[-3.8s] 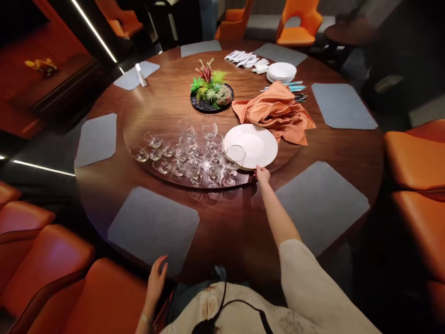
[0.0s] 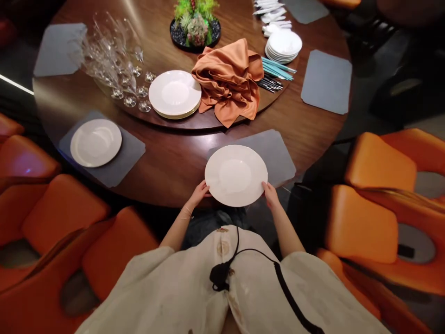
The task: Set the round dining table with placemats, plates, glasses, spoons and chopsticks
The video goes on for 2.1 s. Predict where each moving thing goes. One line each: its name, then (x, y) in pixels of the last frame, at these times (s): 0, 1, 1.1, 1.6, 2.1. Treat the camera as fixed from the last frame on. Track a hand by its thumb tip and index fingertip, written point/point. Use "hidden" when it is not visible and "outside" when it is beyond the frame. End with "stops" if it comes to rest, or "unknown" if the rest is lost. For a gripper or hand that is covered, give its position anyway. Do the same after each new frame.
white dinner plate: (236, 174) (251, 163) (253, 164) (246, 162) (246, 162)
stack of white dinner plates: (175, 95) (175, 95) (175, 95) (177, 98) (188, 115)
left hand: (211, 187)/(211, 181) (228, 181)/(225, 177) (224, 178)/(220, 174) (163, 118)/(159, 118) (167, 129)/(163, 129)
right hand: (261, 181)/(259, 183) (270, 166)/(277, 167) (269, 157)/(273, 160) (195, 110)/(197, 114) (206, 126)/(210, 128)

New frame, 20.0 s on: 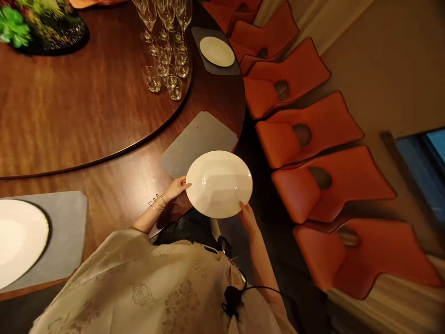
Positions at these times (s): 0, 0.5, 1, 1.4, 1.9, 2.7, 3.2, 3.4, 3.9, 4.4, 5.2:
white dinner plate: (219, 184) (205, 144) (203, 145) (201, 151) stops
round wooden turntable: (80, 79) (80, 79) (80, 79) (80, 79) (80, 79) (98, 53) (100, 51) (98, 48) (103, 39) (98, 20) (113, 26)
left hand: (193, 183)/(195, 179) (191, 165)/(189, 163) (200, 175)/(196, 174) (195, 179)/(190, 177) (196, 180)/(193, 178) (185, 115)/(172, 116) (183, 122)/(168, 124) (182, 126)/(169, 130) (204, 100)/(192, 102) (202, 84)/(191, 83) (193, 71)/(183, 73)
right hand: (241, 202)/(238, 199) (224, 147)/(227, 146) (219, 141)/(220, 144) (220, 145)/(220, 147) (220, 145)/(221, 146) (197, 69)/(190, 64) (195, 70)/(186, 66) (195, 74)/(186, 72) (195, 93)/(185, 94) (220, 87)/(217, 93) (215, 37)/(212, 45)

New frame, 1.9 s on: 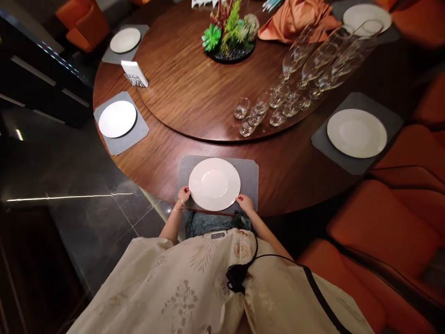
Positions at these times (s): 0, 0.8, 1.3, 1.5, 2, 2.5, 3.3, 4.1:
round wooden turntable: (229, 70) (262, 52) (263, 51) (263, 49) (268, 48) (268, 39) (273, 50) (310, 16)
stack of small white dishes: hidden outside outside outside outside outside outside (325, 41)
left hand: (190, 191)/(191, 188) (240, 149)/(231, 140) (232, 152)/(223, 142) (226, 153)/(216, 145) (269, 156)/(259, 147) (289, 144)/(281, 133) (301, 127)/(289, 120) (333, 80)/(322, 84)
right hand: (236, 198)/(236, 200) (309, 128)/(309, 119) (306, 127)/(303, 117) (299, 130)/(294, 122) (272, 144)/(264, 136) (307, 163)/(297, 164) (382, 117)/(367, 122) (327, 45)/(323, 50)

